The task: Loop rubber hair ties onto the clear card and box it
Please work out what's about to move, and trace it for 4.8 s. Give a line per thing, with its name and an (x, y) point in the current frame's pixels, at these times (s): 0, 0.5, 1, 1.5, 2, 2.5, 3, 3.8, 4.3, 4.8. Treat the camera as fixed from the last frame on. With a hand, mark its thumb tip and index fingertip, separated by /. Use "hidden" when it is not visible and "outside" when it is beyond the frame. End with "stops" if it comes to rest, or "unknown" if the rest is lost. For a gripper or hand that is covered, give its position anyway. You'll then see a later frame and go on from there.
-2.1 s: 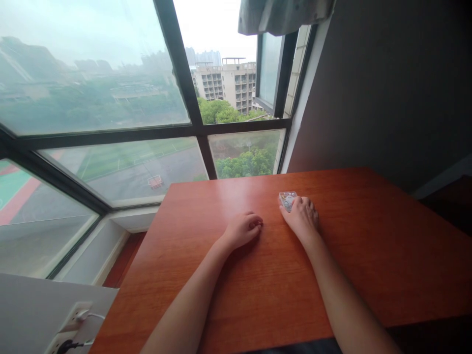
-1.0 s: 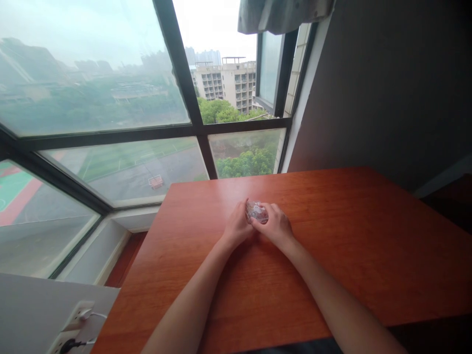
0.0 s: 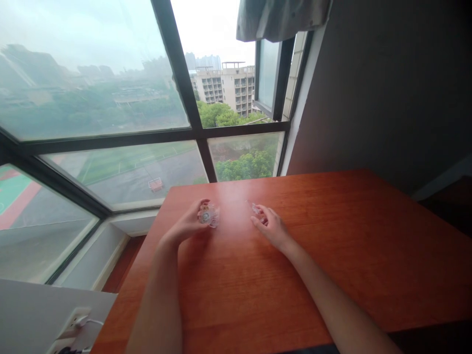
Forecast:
clear plastic box: (209, 214) hidden hidden hidden (216, 214) (224, 208) (226, 204) stops
clear plastic lid: (257, 210) (255, 211) (254, 211) (250, 213) (251, 214) (254, 208) (251, 222) (241, 215) (241, 215) (241, 210)
bunch of colored hair ties: (206, 215) (205, 225) (212, 226) stops
left hand: (213, 224)/(210, 202) (197, 227)/(211, 208) (206, 225)/(217, 207) (213, 217)/(215, 192) (219, 220)/(217, 201) (224, 214)/(222, 196) (216, 218)/(216, 215) (238, 242)/(236, 242) (265, 237)/(265, 230) (262, 231)/(266, 225)
right hand: (253, 219)/(255, 208) (252, 220)/(256, 209) (252, 222)/(255, 208) (252, 226)/(251, 211) (251, 226)/(253, 210) (257, 214)/(254, 215) (261, 216)/(257, 220) (257, 220)/(254, 217) (267, 218)/(262, 219) (265, 219)/(260, 219)

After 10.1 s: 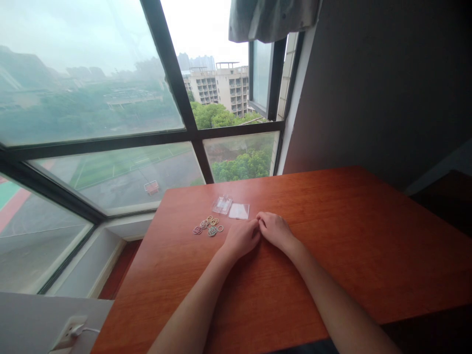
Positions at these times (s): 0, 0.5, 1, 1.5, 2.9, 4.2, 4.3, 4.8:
clear plastic lid: (239, 210) (239, 210) (239, 210) (239, 210) (239, 210) (268, 216) (270, 217) (261, 216)
bunch of colored hair ties: (209, 226) (209, 226) (209, 226) (209, 226) (209, 226) (238, 233) (239, 233) (244, 232)
left hand: (258, 232)/(259, 229) (257, 232)/(258, 229) (257, 231)/(258, 230) (258, 232)/(259, 230) (198, 204)/(197, 206) (233, 217)/(232, 214) (231, 221)/(230, 220) (242, 246)/(245, 234)
right hand: (261, 221)/(258, 223) (261, 220)/(258, 223) (261, 220)/(258, 223) (261, 220)/(258, 222) (261, 221)/(258, 223) (281, 214)/(278, 208) (282, 213)/(279, 208) (272, 214)/(270, 210)

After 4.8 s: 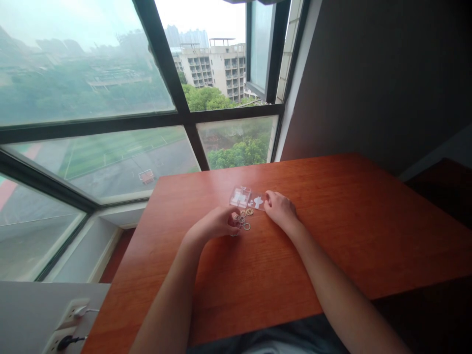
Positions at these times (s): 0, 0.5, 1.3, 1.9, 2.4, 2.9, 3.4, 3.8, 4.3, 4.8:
pale hair tie: hidden hidden (266, 243) (266, 243) (266, 243) (257, 229) stops
left hand: (238, 232)/(241, 221) (244, 220)/(250, 219) (244, 219)/(251, 215) (236, 210)/(237, 202) (236, 211)/(237, 214) (239, 212)/(240, 216) (225, 209)/(225, 213) (233, 225)/(236, 227) (237, 231)/(234, 231) (234, 222)/(237, 224)
right hand: (268, 201)/(266, 198) (268, 203)/(266, 199) (267, 203)/(266, 199) (268, 203)/(266, 200) (265, 226)/(271, 223) (257, 223)/(259, 224) (267, 207)/(267, 207) (265, 206)/(263, 208) (262, 207)/(259, 209) (259, 216)/(255, 217)

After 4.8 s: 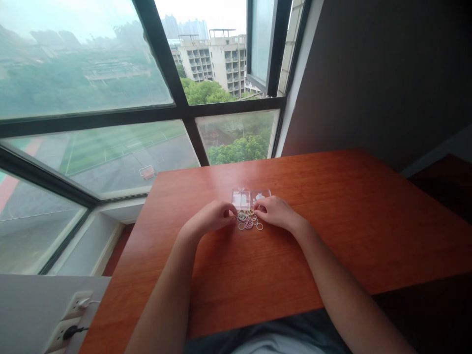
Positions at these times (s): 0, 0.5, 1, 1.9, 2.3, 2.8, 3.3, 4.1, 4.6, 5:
left hand: (234, 218)/(237, 219) (229, 210)/(226, 213) (232, 212)/(229, 214) (234, 202)/(237, 200) (243, 204)/(247, 205) (234, 197)/(236, 197) (231, 191)/(233, 192) (238, 202)/(236, 197) (237, 206)/(238, 198) (236, 200)/(233, 198)
right hand: (258, 212)/(255, 212) (261, 212)/(258, 213) (255, 216)/(253, 216) (250, 202)/(249, 203) (250, 203)/(249, 203) (254, 190)/(254, 192) (255, 199)/(252, 200) (258, 202)/(255, 203) (258, 204)/(256, 204) (254, 208)/(254, 208)

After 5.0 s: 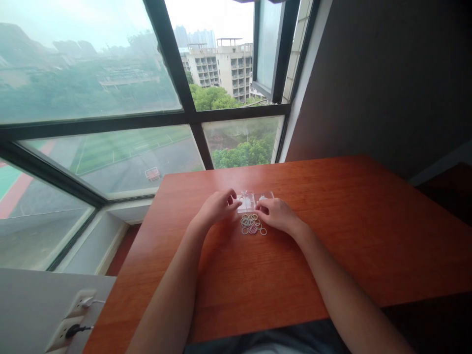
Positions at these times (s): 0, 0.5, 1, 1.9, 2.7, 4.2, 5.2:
white hair tie: hidden (259, 238) (263, 298) stops
left hand: (240, 204)/(237, 202) (236, 204)/(233, 207) (238, 205)/(235, 208) (242, 197)/(243, 198) (237, 199)/(238, 200) (239, 213)/(239, 213) (233, 198)/(235, 196)
right hand: (258, 212)/(257, 213) (259, 217)/(258, 218) (259, 214)/(258, 215) (258, 203)/(256, 203) (256, 208)/(255, 208) (255, 211)/(252, 208) (260, 213)/(259, 214)

